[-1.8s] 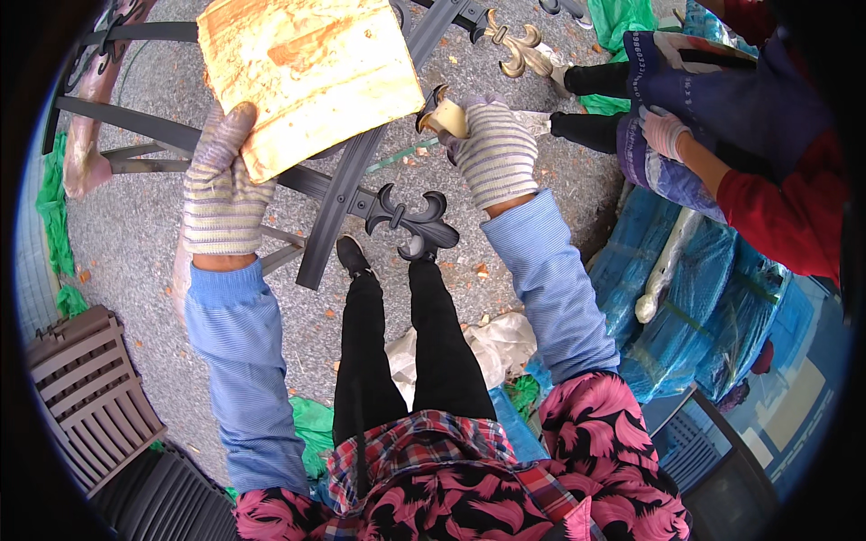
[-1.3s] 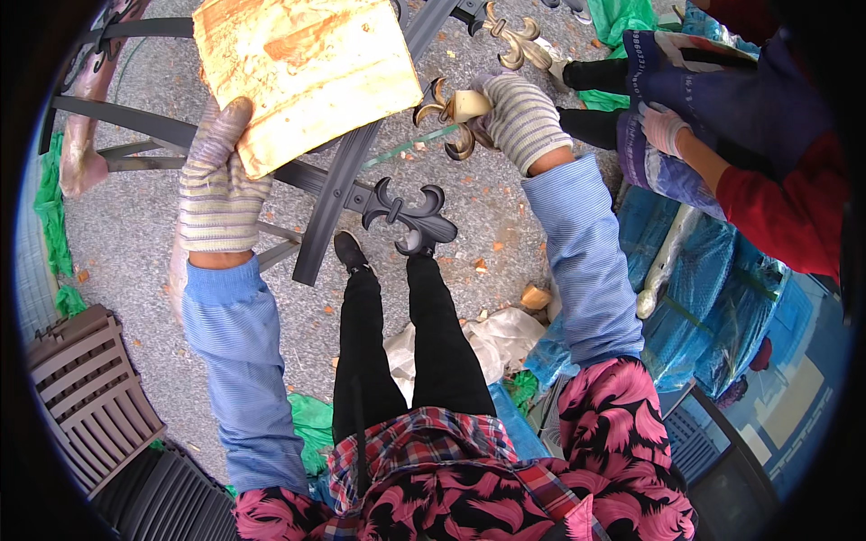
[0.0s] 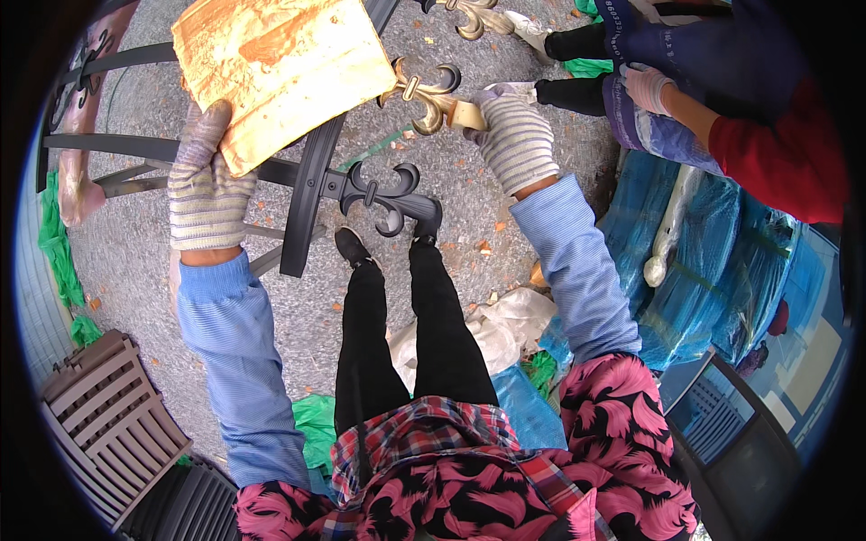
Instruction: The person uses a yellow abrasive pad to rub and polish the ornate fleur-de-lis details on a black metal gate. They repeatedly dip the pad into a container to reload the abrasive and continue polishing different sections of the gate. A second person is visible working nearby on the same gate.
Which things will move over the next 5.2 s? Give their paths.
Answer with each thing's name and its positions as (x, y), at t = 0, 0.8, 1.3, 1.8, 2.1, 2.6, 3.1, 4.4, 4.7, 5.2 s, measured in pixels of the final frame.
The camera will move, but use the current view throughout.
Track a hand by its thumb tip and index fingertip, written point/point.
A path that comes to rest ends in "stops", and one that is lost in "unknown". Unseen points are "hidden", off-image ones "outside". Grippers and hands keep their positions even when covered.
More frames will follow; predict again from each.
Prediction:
gold-painted square board: (284, 68) (278, 81) (270, 93) (259, 124) (257, 131) (248, 156) (270, 153) (295, 186) (344, 194) (357, 205)
small yellow sponge pad: (467, 116) (482, 52) (414, 169) (397, 198) (401, 177) (369, 201) (387, 179) (488, 172) (423, 200) (416, 206)
left hand: (215, 115)/(228, 78) (210, 133)/(219, 97) (202, 140)/(212, 102) (203, 167)/(211, 133) (202, 180)/(208, 142) (203, 207)/(200, 165) (221, 208)/(216, 167) (260, 243)/(257, 197) (311, 243)/(309, 199) (328, 251)/(330, 208)
right hand: (480, 128)/(487, 96) (480, 75)/(490, 45) (423, 183)/(415, 145) (397, 187)/(392, 172) (402, 200)/(414, 170) (370, 222)/(385, 190) (399, 197)/(406, 167) (482, 191)/(499, 159) (414, 228)/(432, 171) (407, 234)/(415, 187)

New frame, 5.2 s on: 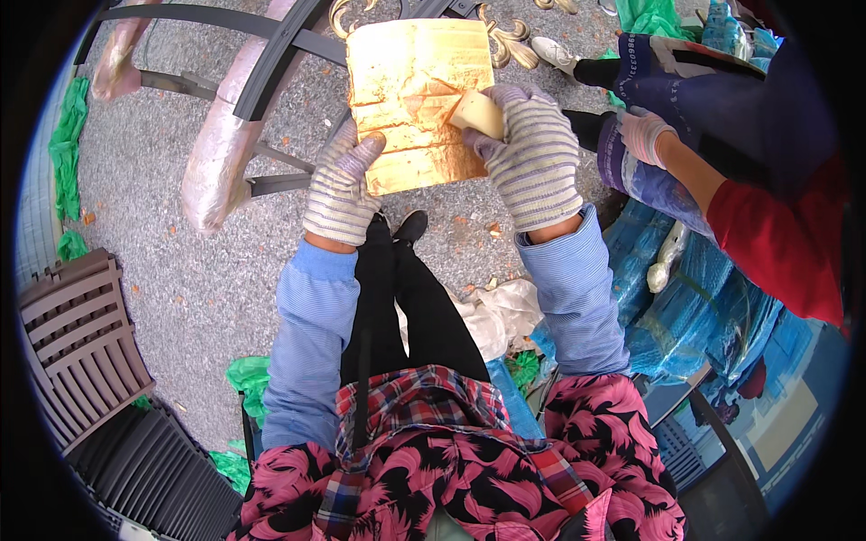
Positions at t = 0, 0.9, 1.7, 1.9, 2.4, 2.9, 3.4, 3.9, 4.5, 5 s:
gold-painted square board: (421, 104) (355, 57) (387, 40) (413, 40) (433, 38) (425, 33) (404, 29) (402, 20) (420, 27) (386, 9)
small yellow sponge pad: (478, 115) (471, 137) (485, 130) (515, 110) (489, 89) (455, 141) (421, 124) (466, 144) (484, 148) (497, 112)
left hand: (383, 136)/(390, 106) (302, 92)/(300, 65) (321, 36)/(324, 13) (360, 21)/outside outside outside outside outside outside outside
right hand: (462, 139)/(481, 97) (456, 160)/(474, 132) (483, 143)/(495, 114) (488, 128)/(507, 100) (475, 104)/(493, 78) (436, 155)/(461, 128) (418, 145)/(436, 116) (453, 164)/(481, 141) (480, 161)/(497, 132) (499, 130)/(514, 100)

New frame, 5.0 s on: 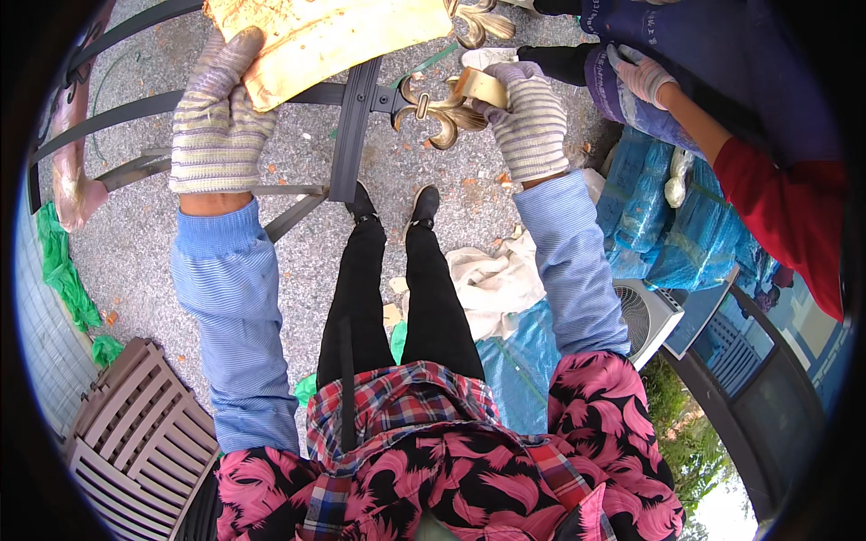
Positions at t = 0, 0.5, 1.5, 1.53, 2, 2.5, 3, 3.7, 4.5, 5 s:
gold-painted square board: (329, 34) (327, 45) outside outside outside outside outside outside outside outside
small yellow sponge pad: (480, 88) (420, 77) (473, 46) (452, 56) (464, 31) outside (508, 20) (446, 36) outside outside
left hand: (243, 43)/(249, 15) (242, 59)/(248, 31) (255, 15)/outside (257, 13)/outside outside outside outside outside outside outside
right hand: (487, 105)/(493, 71) (428, 99)/(428, 58) (486, 71)/(491, 42) (476, 73)/(476, 41) outside outside (491, 23)/outside (456, 42)/(459, 11) outside outside

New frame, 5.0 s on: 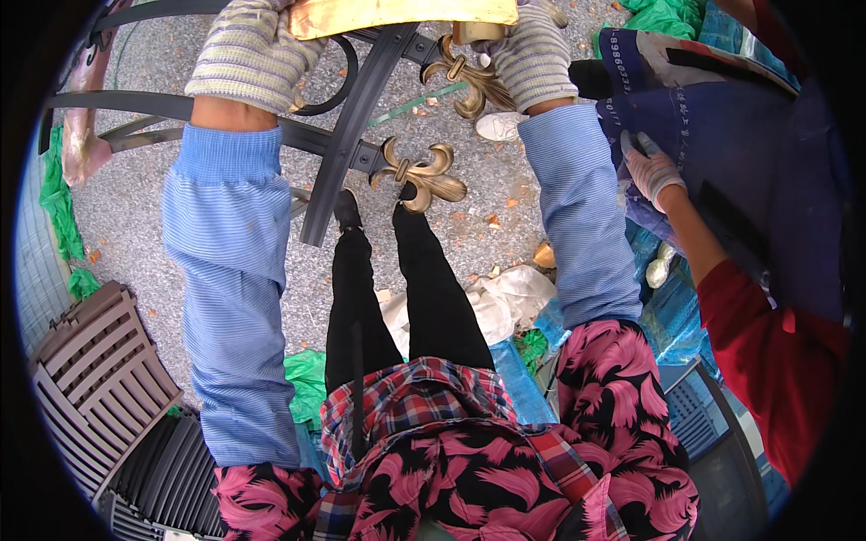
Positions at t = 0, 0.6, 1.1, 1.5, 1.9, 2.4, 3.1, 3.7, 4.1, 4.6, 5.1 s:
gold-painted square board: (403, 12) (411, 18) (405, 27) (441, 31) (374, 17) (289, 131) (222, 196) (241, 220) (296, 200) (331, 180) (285, 176)
small yellow sponge pad: (478, 31) (498, 54) (501, 68) (478, 119) (545, 98) (510, 77) (536, 172) (432, 184) (511, 147) (351, 242) (502, 14)
left hand: outside outside outside outside (306, 37)/(311, 3) (248, 198)/(245, 150) (190, 271)/(189, 226) (207, 282)/(201, 234) (248, 260)/(248, 215) (281, 250)/(275, 208) (252, 245)/(237, 205)
right hand: outside (479, 69)/(515, 33) (480, 93)/(513, 64) (490, 136)/(500, 106) (535, 107)/(545, 90) (506, 91)/(519, 76) (515, 184)/(551, 159) (428, 210)/(452, 184) (476, 161)/(494, 138) (368, 255)/(372, 214) (509, 42)/(524, 27)

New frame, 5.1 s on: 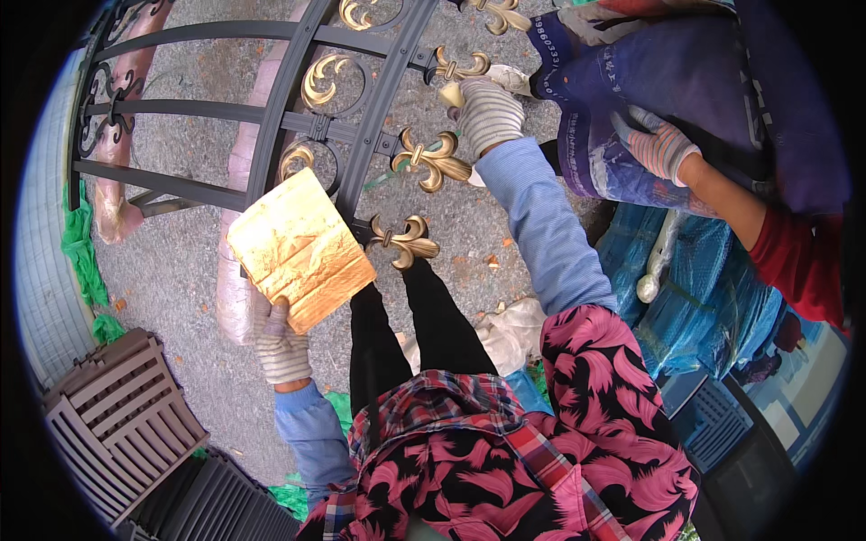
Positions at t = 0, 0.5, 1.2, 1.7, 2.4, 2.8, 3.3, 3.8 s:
gold-painted square board: (302, 250) (284, 249) (307, 213) (288, 234) stops
small yellow sponge pad: (452, 95) (491, 128) (320, 221) (296, 225) (289, 241) stops
left hand: (284, 304)/(268, 274) (277, 297)/(261, 274) (290, 266)/(280, 252) (265, 361)/(262, 349) (182, 436)/(187, 394) (157, 424)/(160, 414) (104, 407)/(105, 375) (264, 481)/(271, 473)
right hand: (460, 120)/(472, 101) (488, 143)/(500, 116) (325, 237)/(325, 188) (310, 230)/(309, 189) (194, 411)/(178, 396) (179, 471)/(163, 452) (112, 384)/(110, 358) (315, 409)/(294, 386)

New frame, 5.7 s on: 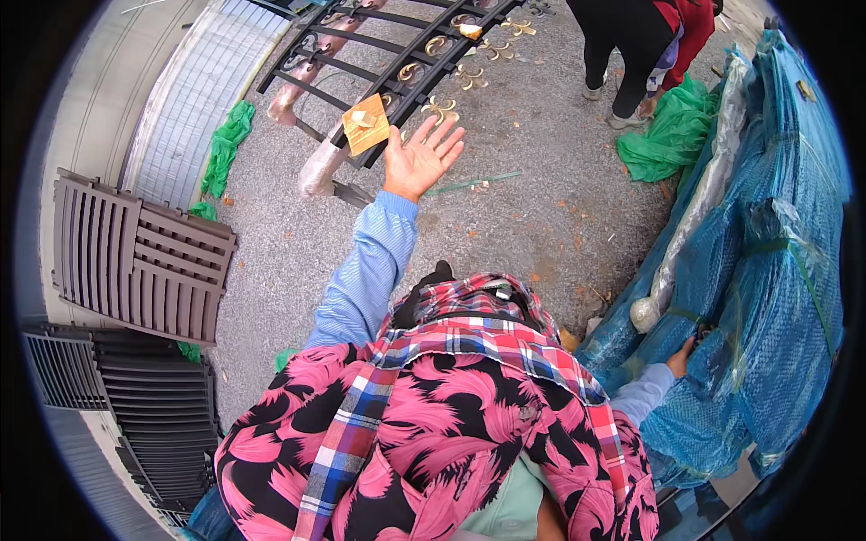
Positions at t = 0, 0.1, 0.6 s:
left hand: (389, 127)/(437, 117) (357, 140)/(401, 126) (354, 275)/(368, 273)
right hand: (688, 344)/(694, 359) (677, 353)/(688, 371) (515, 323)/(523, 315)

